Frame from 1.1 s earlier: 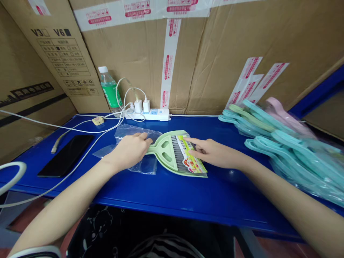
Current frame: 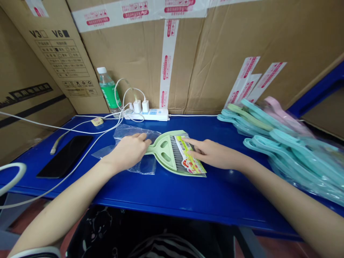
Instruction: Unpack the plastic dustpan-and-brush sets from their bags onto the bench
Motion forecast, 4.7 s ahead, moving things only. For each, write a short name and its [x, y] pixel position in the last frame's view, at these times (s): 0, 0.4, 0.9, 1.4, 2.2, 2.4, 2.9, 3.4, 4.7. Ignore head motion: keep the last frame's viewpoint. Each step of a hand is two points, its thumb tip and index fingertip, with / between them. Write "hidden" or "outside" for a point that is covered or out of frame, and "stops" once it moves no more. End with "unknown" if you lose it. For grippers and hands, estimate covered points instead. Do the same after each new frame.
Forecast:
left hand: [143, 146]/[144, 148] [143, 146]/[143, 148] [143, 147]/[144, 149] [141, 147]/[142, 150] [140, 147]/[142, 150] [140, 147]/[141, 150] [138, 148]/[142, 150] [137, 148]/[141, 151] [135, 148]/[141, 150]
right hand: [186, 151]/[180, 138] [186, 150]/[179, 139] [186, 148]/[179, 135] [182, 146]/[176, 134] [182, 149]/[173, 137] stops

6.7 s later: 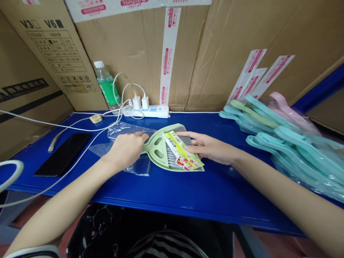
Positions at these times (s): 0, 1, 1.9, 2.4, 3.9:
green dustpan-and-brush set with label card: [170, 148] [166, 150] [164, 147] [163, 149] [163, 151]
clear plastic bag: [128, 148] [131, 149] [135, 145] [139, 146] [138, 147]
left hand: [138, 143]/[143, 142] [144, 139]/[152, 131] [138, 135]/[141, 131] [147, 144]/[149, 138] [148, 146]/[150, 140]
right hand: [181, 149]/[172, 135] [178, 150]/[168, 135] [176, 147]/[169, 132] [175, 149]/[168, 134] [175, 153]/[166, 139]

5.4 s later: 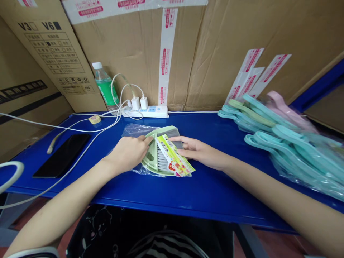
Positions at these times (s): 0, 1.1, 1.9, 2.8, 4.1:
left hand: [146, 146]/[148, 141] [145, 147]/[148, 142] [146, 146]/[148, 142] [135, 142]/[138, 140] [132, 139]/[123, 142]
right hand: [172, 152]/[164, 141] [173, 153]/[163, 144] [173, 153]/[164, 142] [179, 152]/[167, 145] [177, 158]/[167, 147]

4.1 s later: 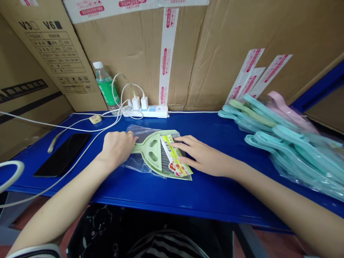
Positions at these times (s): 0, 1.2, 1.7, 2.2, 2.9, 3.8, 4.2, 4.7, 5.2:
green dustpan-and-brush set with label card: [162, 153] [162, 153] [162, 153] [160, 151] [157, 151] [158, 151] [157, 151] [155, 149] [154, 149]
left hand: [133, 138]/[124, 141] [150, 145]/[152, 134] [150, 145]/[153, 136] [150, 147]/[156, 140] [157, 146]/[165, 141] [156, 148]/[163, 142] stops
right hand: [177, 158]/[167, 147] [180, 190]/[166, 149] [176, 186]/[169, 170] [171, 176]/[172, 181] [166, 178]/[167, 172] [171, 165]/[165, 157] [171, 178]/[178, 179] [166, 175]/[173, 179] [174, 177]/[177, 179]

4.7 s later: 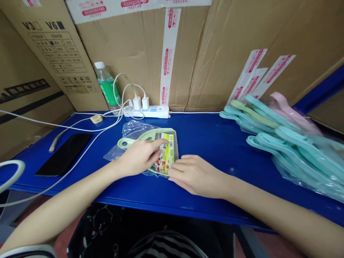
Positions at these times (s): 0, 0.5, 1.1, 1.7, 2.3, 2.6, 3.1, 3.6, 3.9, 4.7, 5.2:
left hand: [159, 151]/[166, 145] [158, 150]/[166, 143] [157, 155]/[166, 148] [154, 159]/[161, 155] stops
right hand: [167, 176]/[174, 180] [175, 177]/[178, 180] [171, 179]/[175, 183] stops

